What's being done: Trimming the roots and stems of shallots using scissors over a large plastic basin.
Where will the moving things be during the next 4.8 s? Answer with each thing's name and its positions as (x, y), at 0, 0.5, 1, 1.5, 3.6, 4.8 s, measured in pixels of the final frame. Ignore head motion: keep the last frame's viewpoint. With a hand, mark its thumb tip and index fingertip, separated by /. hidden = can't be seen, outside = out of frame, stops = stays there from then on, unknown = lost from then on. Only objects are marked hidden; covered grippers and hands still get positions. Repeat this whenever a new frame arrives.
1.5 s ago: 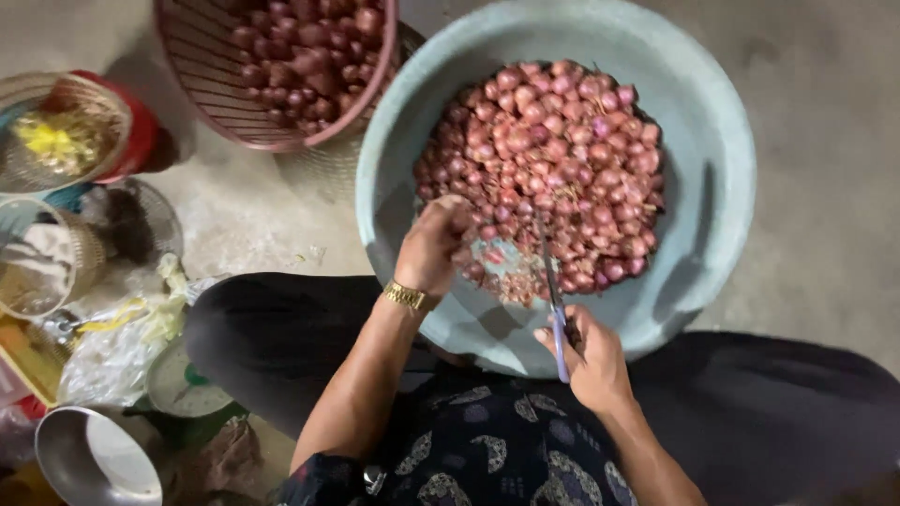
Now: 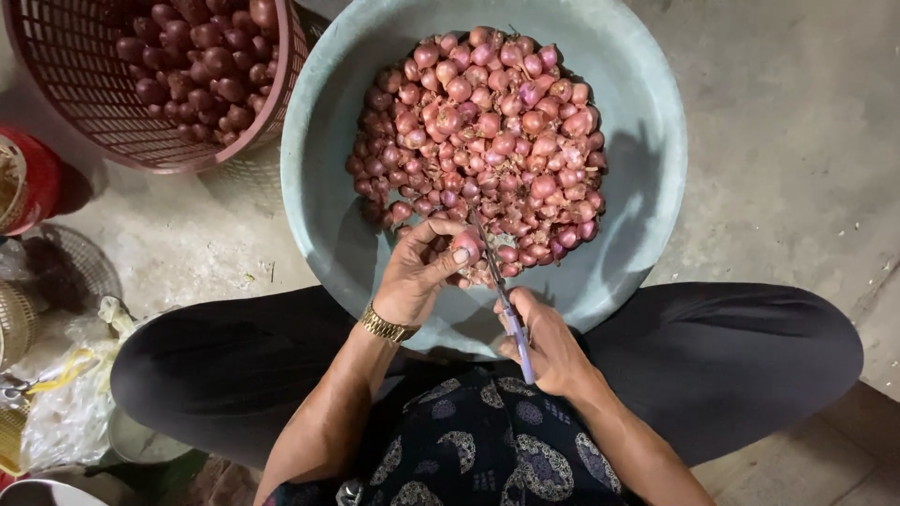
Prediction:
purple-handled scissors: (503, 298) (503, 297) (514, 292) (506, 290) (495, 270) (496, 287)
left hand: (467, 251)/(464, 230) (455, 240)/(465, 216) (450, 245)/(456, 203) (479, 260)/(459, 225) (420, 249)/(409, 226) (441, 253)/(441, 235)
right hand: (498, 341)/(499, 313) (492, 325)/(505, 325) (503, 330)/(510, 308) (493, 328)/(516, 315) (484, 305)/(495, 294) (491, 325)/(498, 311)

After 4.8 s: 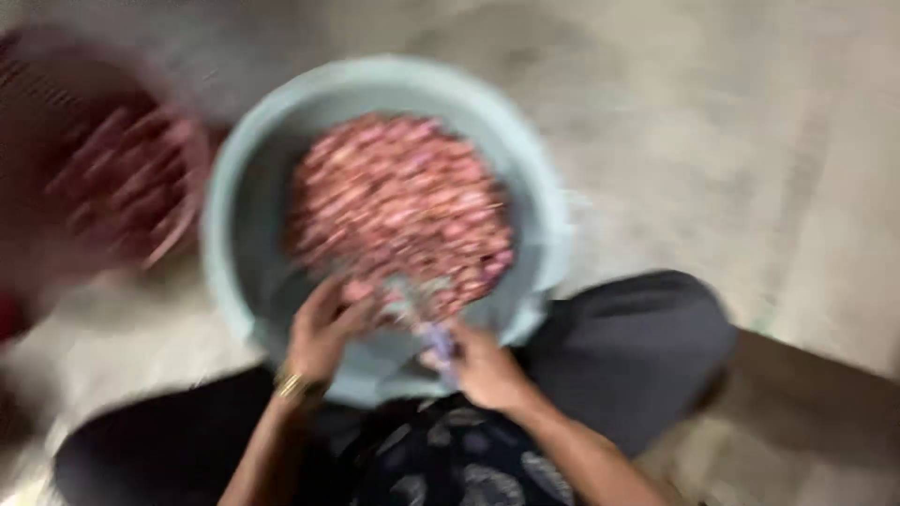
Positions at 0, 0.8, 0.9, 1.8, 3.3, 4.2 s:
red shallot: (359, 291) (380, 313) (380, 311) (382, 294) (371, 287) hidden
left hand: (369, 307)/(366, 291) (396, 324)/(385, 307) (393, 320)/(383, 297) (378, 301)/(374, 282) (355, 285)/(360, 280) (281, 274)/(285, 273)
right hand: (430, 363)/(435, 348) (426, 373)/(441, 353) (430, 367)/(445, 350) (429, 361)/(446, 342) (416, 379)/(445, 331) (411, 356)/(425, 344)

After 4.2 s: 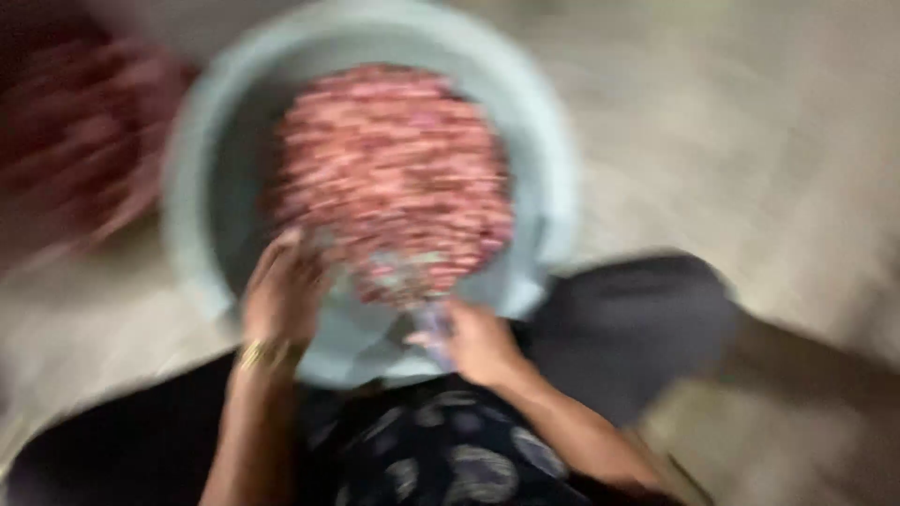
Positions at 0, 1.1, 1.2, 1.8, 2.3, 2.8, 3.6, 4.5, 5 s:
purple-handled scissors: (426, 318) (439, 309) (439, 311) (457, 303) (451, 308) (441, 312) (459, 290) (458, 290) (442, 308)
small red shallot: hidden (389, 284) (391, 284) (382, 291) (389, 276) (392, 275) (162, 186) hidden hidden
left hand: (294, 245)/(299, 245) (398, 295)/(386, 272) (401, 295)/(390, 274) (374, 274)/(384, 271) (381, 279)/(380, 260) (386, 277)/(380, 268) (233, 205)/(234, 200) (396, 272)/(393, 273) (406, 284)/(390, 284)
right hand: (426, 343)/(439, 331) (430, 365)/(455, 323) (433, 360)/(453, 327) (445, 334)/(458, 328) (443, 343)/(455, 331) (426, 366)/(456, 321) (450, 323)/(460, 333) (445, 324)/(457, 321) (441, 357)/(455, 315)

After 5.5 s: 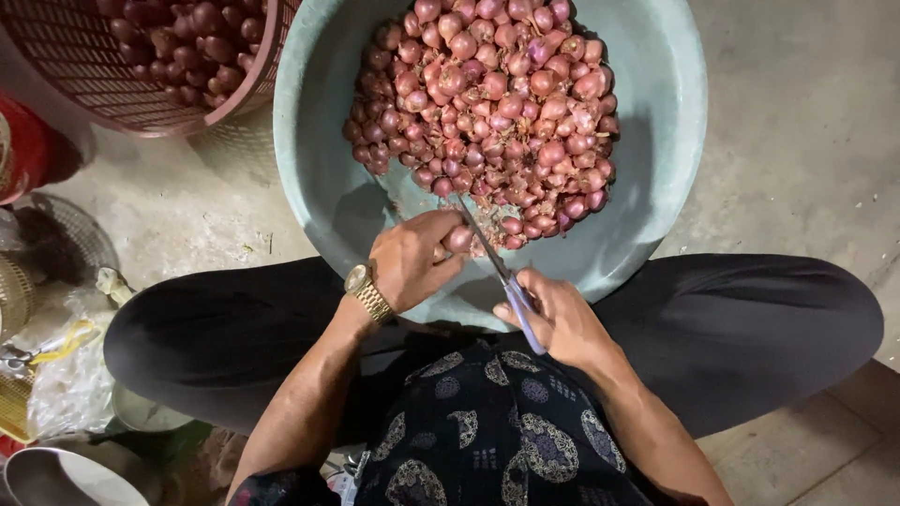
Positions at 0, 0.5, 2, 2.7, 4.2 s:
pink shallot: (458, 239) (444, 213) (466, 211) (462, 209) hidden
orange-red shallot: hidden (437, 242) (444, 228) (439, 230) (473, 227)
left hand: (472, 254)/(455, 238) (428, 188)/(449, 218) (480, 234)/(462, 201) (484, 231)/(461, 199) (465, 222)/(468, 210)
right hand: (503, 308)/(512, 300) (502, 313)/(519, 291) (502, 306)/(524, 281) stops

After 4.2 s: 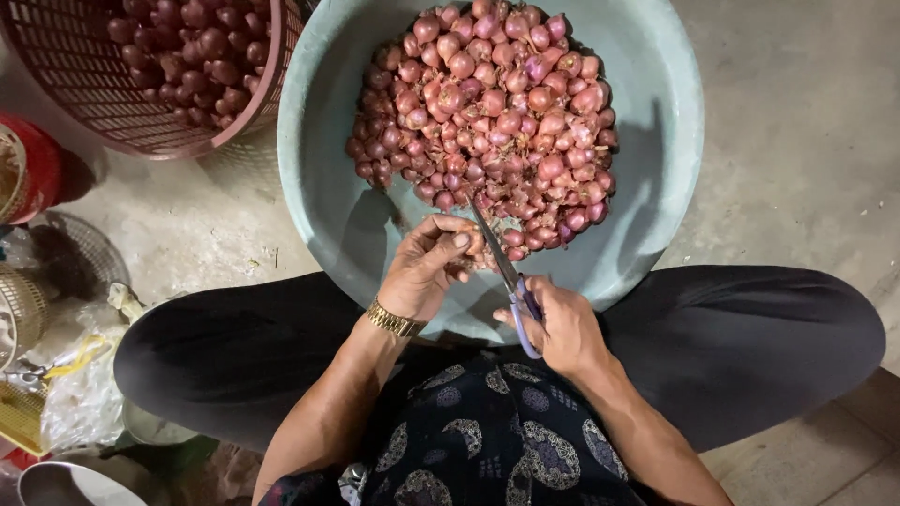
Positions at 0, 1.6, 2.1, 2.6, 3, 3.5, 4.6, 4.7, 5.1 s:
purple-handled scissors: (512, 281) (542, 255) (542, 254) (518, 265) (502, 283) (507, 285) (526, 274) (522, 276) (512, 277)
small red shallot: hidden hidden hidden (459, 203) (454, 234) (468, 248) (252, 136) (235, 132) (458, 222)
purple-pink shallot: hidden hidden hidden hidden (425, 253) (435, 257) (275, 169) (308, 185) (436, 246)
left hand: (461, 237)/(465, 226) (448, 204)/(440, 195) (422, 228)/(412, 207) (450, 199)/(473, 167) (461, 255)/(457, 214) (469, 267)/(464, 235) (244, 138)/(241, 127) (245, 141)/(234, 126) (477, 243)/(464, 211)
right hand: (502, 318)/(523, 299) (531, 291)/(522, 278) (531, 286)/(524, 282) (506, 308)/(512, 290) (484, 338)/(514, 287) (503, 328)/(513, 309) (519, 315)/(518, 291) (513, 316)/(516, 293) (488, 340)/(525, 296)

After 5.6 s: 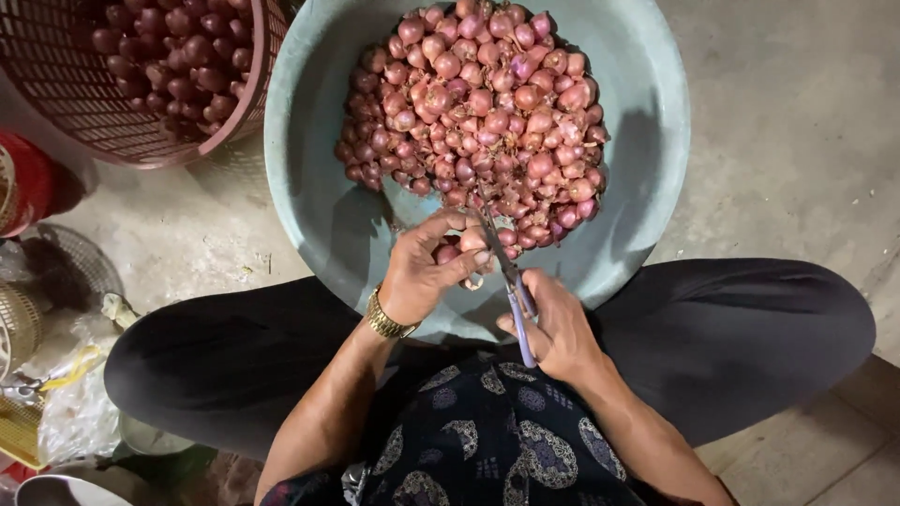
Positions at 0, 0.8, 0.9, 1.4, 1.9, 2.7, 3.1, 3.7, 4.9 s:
purple-pink shallot: (446, 254) (452, 257) (452, 257) (456, 259) (450, 235) (455, 226) (448, 217) (456, 225) (452, 233)
left hand: (493, 263)/(477, 234) (314, 153)/(345, 159) (378, 186)/(399, 181) (476, 270)/(461, 258) (461, 251)/(454, 221) (467, 244)/(459, 206) (455, 230)/(447, 198) (466, 240)/(449, 217) (445, 209)/(464, 194)
right hand: (501, 318)/(517, 294) (503, 301)/(509, 308) (499, 303)/(508, 304) (483, 335)/(512, 291) (500, 316)/(512, 301) (488, 327)/(515, 291) (495, 318)/(515, 302) stops

